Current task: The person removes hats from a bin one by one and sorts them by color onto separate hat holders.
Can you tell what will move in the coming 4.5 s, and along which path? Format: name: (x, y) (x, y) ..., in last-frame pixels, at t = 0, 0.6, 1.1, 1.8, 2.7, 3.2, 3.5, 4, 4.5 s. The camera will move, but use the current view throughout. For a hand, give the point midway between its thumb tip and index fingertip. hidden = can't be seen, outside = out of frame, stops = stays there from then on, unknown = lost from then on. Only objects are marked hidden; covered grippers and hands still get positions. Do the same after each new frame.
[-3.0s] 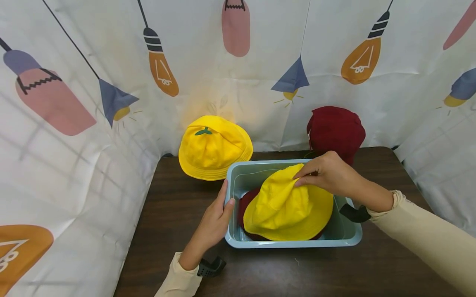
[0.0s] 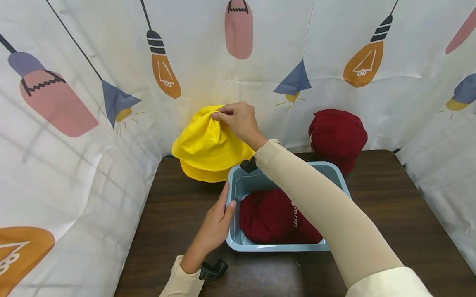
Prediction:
left hand: (225, 194) (222, 192) (163, 161) (160, 152) (166, 145) (168, 147) (169, 148) (170, 150) (176, 154)
right hand: (205, 113) (215, 104) (247, 102) (246, 126) (238, 138) (239, 142) (243, 138) (242, 143) (242, 147)

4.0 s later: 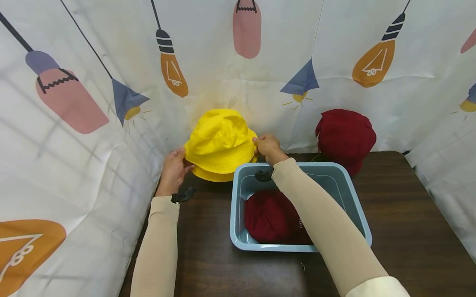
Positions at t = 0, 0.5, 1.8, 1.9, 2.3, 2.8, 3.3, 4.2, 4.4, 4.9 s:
maroon baseball cap with white lettering: (277, 219) (277, 219) (277, 219) (277, 219) (277, 219) (277, 219) (277, 219) (286, 224) stops
left hand: (176, 149) (183, 153) (183, 148) (183, 148) (176, 144) (171, 138) (206, 168) (233, 193) stops
right hand: (248, 142) (248, 146) (251, 153) (251, 153) (254, 144) (256, 135) (253, 179) (257, 213) stops

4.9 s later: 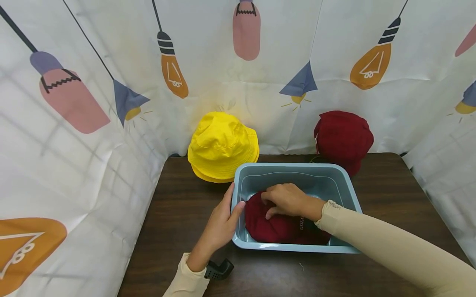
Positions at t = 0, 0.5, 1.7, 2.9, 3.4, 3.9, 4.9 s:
maroon baseball cap with white lettering: (284, 221) (284, 218) (288, 187) (362, 104) (370, 106) (355, 122) (351, 141)
right hand: (259, 214) (265, 208) (303, 171) (404, 71) (405, 72) (378, 91) (368, 119)

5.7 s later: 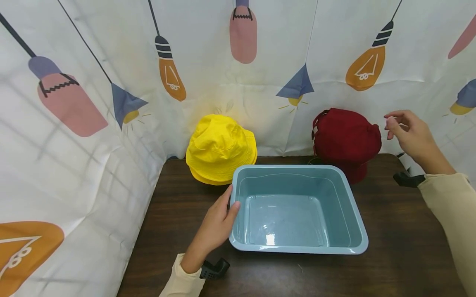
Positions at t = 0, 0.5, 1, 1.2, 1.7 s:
left hand: (229, 193) (258, 149) (300, 122) (314, 119) (318, 125)
right hand: (383, 120) (411, 139) unknown

